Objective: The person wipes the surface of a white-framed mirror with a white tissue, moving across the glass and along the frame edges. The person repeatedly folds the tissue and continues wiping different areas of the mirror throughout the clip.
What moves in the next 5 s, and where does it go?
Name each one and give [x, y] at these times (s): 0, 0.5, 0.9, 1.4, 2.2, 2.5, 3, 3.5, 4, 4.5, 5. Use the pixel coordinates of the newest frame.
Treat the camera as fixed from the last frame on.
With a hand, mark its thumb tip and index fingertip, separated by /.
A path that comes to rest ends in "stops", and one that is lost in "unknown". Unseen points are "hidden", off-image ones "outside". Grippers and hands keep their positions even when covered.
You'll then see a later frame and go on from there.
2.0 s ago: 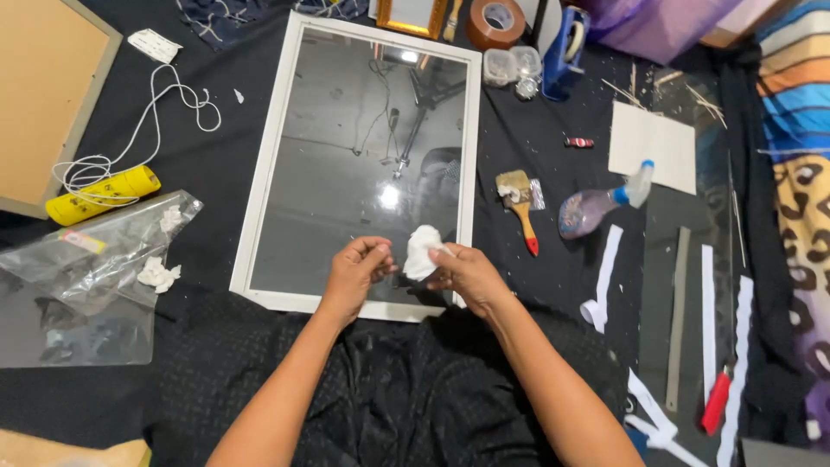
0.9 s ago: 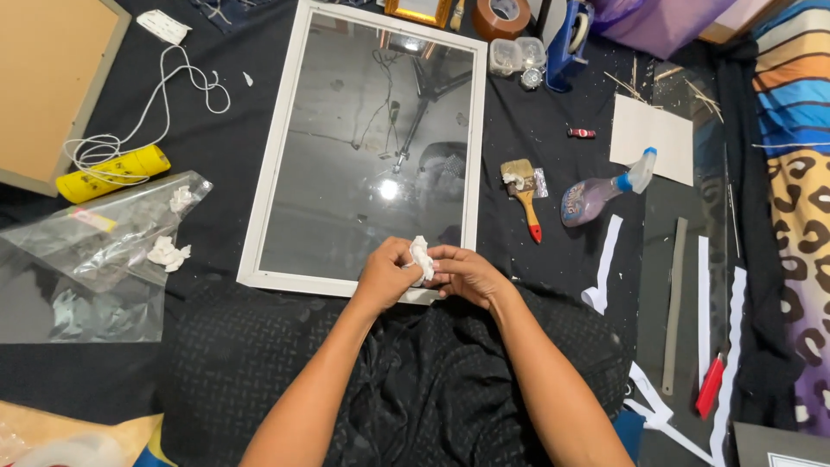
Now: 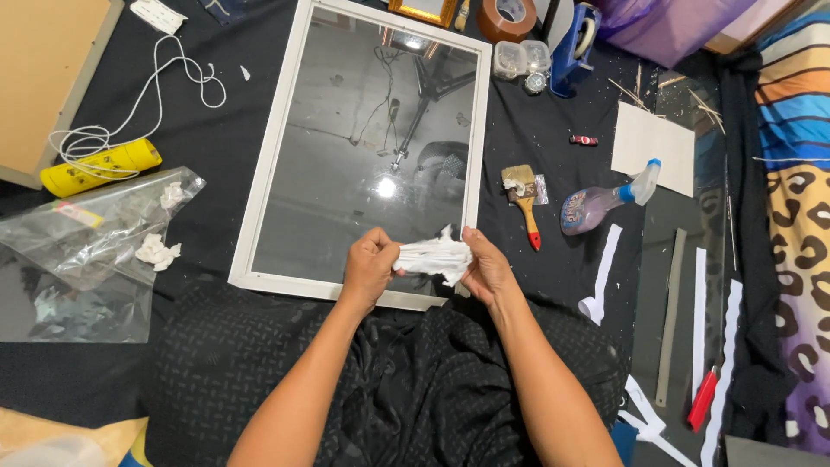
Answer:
crumpled white tissue: [433, 257] [431, 263] [416, 252] [416, 253] [420, 249] [425, 250] [437, 205] [335, 123] [308, 107] [316, 168] [437, 253]
left hand: [395, 252]/[394, 257] [422, 244]/[416, 238] [402, 238]/[403, 234] [414, 244]/[414, 253] [411, 243]/[407, 241] [421, 254]/[421, 249] [284, 178]/[270, 161] [256, 177]/[258, 165] [253, 175]/[255, 164] [258, 177]/[255, 164] [252, 187]/[257, 166]
right hand: [462, 230]/[463, 238] [441, 256]/[439, 235] [424, 253]/[424, 235] [425, 265]/[423, 250] [425, 254]/[422, 249] [426, 250]/[427, 240] [442, 210]/[443, 204] [339, 135]/[345, 144] [319, 115]/[321, 124] [319, 186]/[314, 187] [435, 264]/[437, 261]

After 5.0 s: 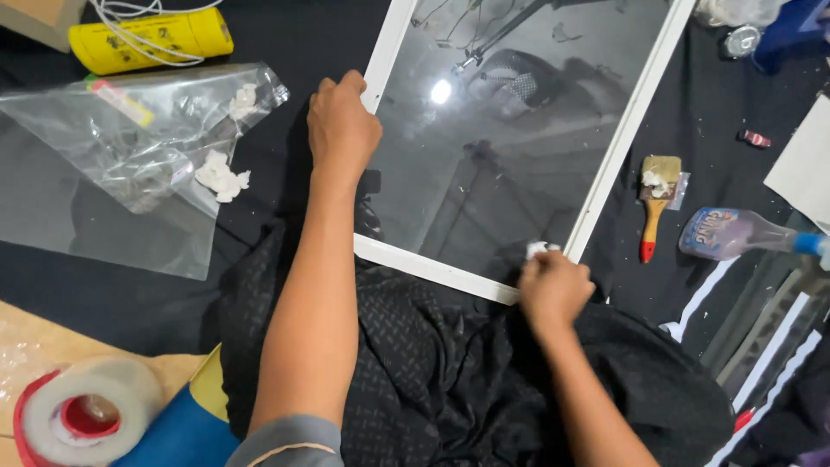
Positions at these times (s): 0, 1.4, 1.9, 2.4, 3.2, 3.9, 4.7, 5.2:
crumpled white tissue: [541, 250] [573, 220] [469, 167] [412, 123] [409, 109] [404, 92] [423, 94] [480, 96]
left hand: [351, 118]/[361, 88] [361, 116]/[359, 94] [366, 114]/[358, 97] [368, 107]/[359, 95] [369, 115]/[358, 93] [368, 112]/[360, 94] [382, 113]/[359, 104] [429, 124]/[425, 79]
right hand: [536, 263]/[536, 258] [563, 235]/[565, 235] [462, 192]/[467, 192] [398, 150]/[396, 149] [393, 137]/[395, 134] [389, 121]/[392, 123] [430, 121]/[431, 122] [468, 121]/[465, 124]

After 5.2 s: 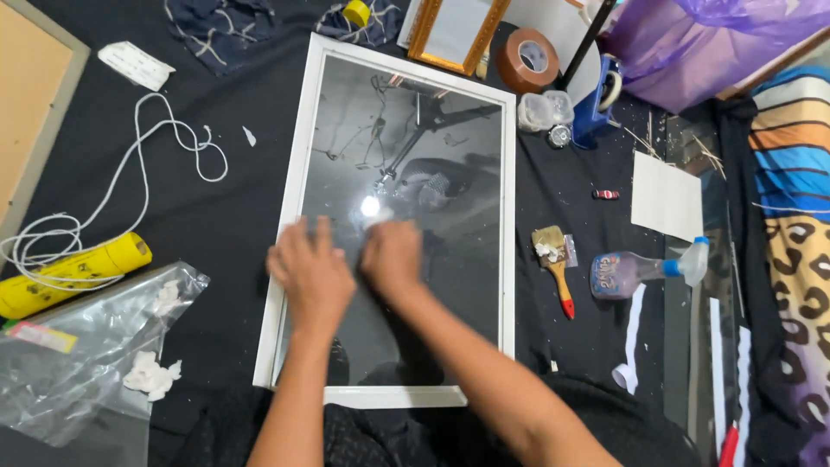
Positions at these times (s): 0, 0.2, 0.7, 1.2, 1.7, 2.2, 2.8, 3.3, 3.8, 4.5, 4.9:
crumpled white tissue: [379, 218] [333, 244] [336, 253] [328, 273] [318, 256] [320, 227] [347, 59] [497, 108] [342, 55] [462, 96] [365, 51]
left hand: [339, 255]/[324, 222] [303, 252]/[271, 227] [292, 252]/[280, 234] [292, 252]/[282, 237] [293, 256]/[280, 230] [293, 262]/[278, 237] [291, 246]/[280, 225] stops
right hand: [375, 240]/[373, 242] [347, 267]/[350, 270] [354, 269]/[360, 270] [345, 284]/[351, 284] [332, 271]/[340, 269] [331, 253]/[331, 241] [354, 69]/[357, 74] [499, 115]/[499, 120] [344, 68]/[345, 75] [459, 105]/[459, 109] [370, 73]/[362, 66]

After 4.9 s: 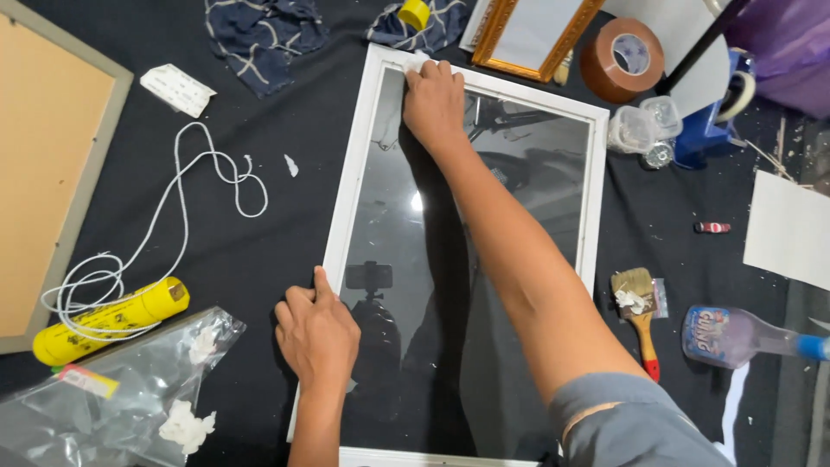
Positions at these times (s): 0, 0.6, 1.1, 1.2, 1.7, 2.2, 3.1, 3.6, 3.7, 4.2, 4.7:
crumpled white tissue: [416, 64] [581, 118] [400, 79] [445, 90] [540, 119] [467, 118] [430, 134] [542, 160] [468, 144] [526, 185] [386, 181]
right hand: [421, 89]/[413, 80] [577, 123]/[574, 128] [406, 100]/[403, 106] [439, 111]/[449, 116] [534, 132]/[530, 136] [463, 140]/[466, 140] [428, 159]/[430, 160] [529, 177]/[527, 183] [458, 164]/[456, 166] [521, 206]/[520, 206] [374, 203]/[370, 203]

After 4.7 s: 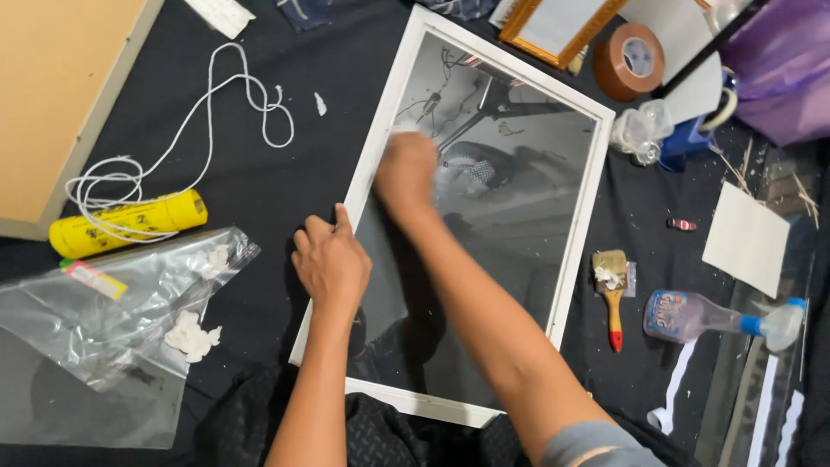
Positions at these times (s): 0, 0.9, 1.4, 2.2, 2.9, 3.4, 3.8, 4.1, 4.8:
crumpled white tissue: [407, 130] [518, 307] [419, 255] [396, 158] [410, 164] [559, 206] [400, 168] [464, 181] [373, 176]
left hand: [346, 239]/[341, 211] [472, 300]/[469, 260] [418, 260]/[410, 249] [394, 161]/[390, 163] [402, 171]/[398, 175] [542, 231]/[551, 235] [388, 178]/[388, 186] [461, 191]/[458, 193] [371, 181]/[367, 182]
right hand: [392, 150]/[389, 150] [531, 308]/[521, 302] [495, 323]/[499, 296] [487, 349]/[494, 307] [481, 350]/[491, 305] [462, 350]/[458, 311] [466, 344]/[476, 299] [459, 346]/[473, 299] [479, 342]/[482, 300]

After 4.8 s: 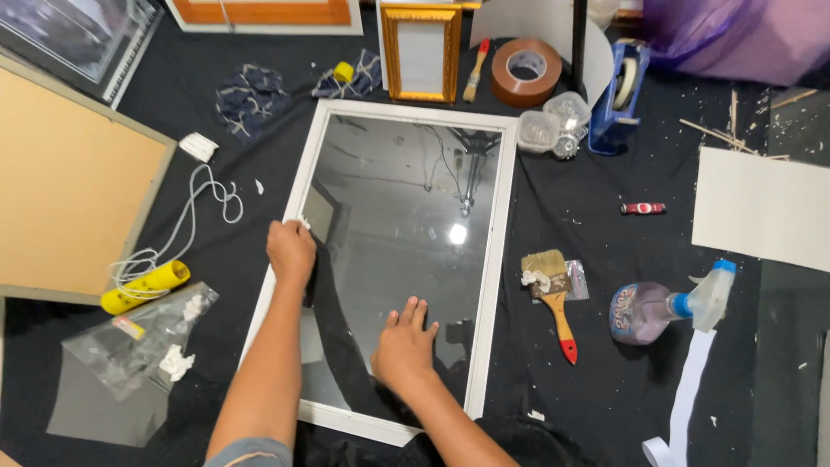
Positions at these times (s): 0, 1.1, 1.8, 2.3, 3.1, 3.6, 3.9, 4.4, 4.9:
crumpled white tissue: [303, 223] [347, 218] [300, 231] [478, 255] [472, 269] [294, 246] [458, 277] [287, 262] [447, 290]
left hand: [300, 227]/[301, 228] [346, 225]/[349, 229] [295, 238]/[295, 239] [476, 267]/[468, 274] [475, 284]/[466, 292] [286, 254]/[289, 257] [458, 290]/[461, 295] [280, 270]/[278, 271] [439, 301]/[436, 306]
right hand: [385, 350]/[396, 312] [469, 314]/[488, 281] [473, 309]/[490, 279] [478, 307]/[495, 279] [479, 286]/[498, 280] [475, 300]/[493, 275] [471, 297]/[494, 275] [475, 302]/[491, 275] [476, 305]/[491, 278]

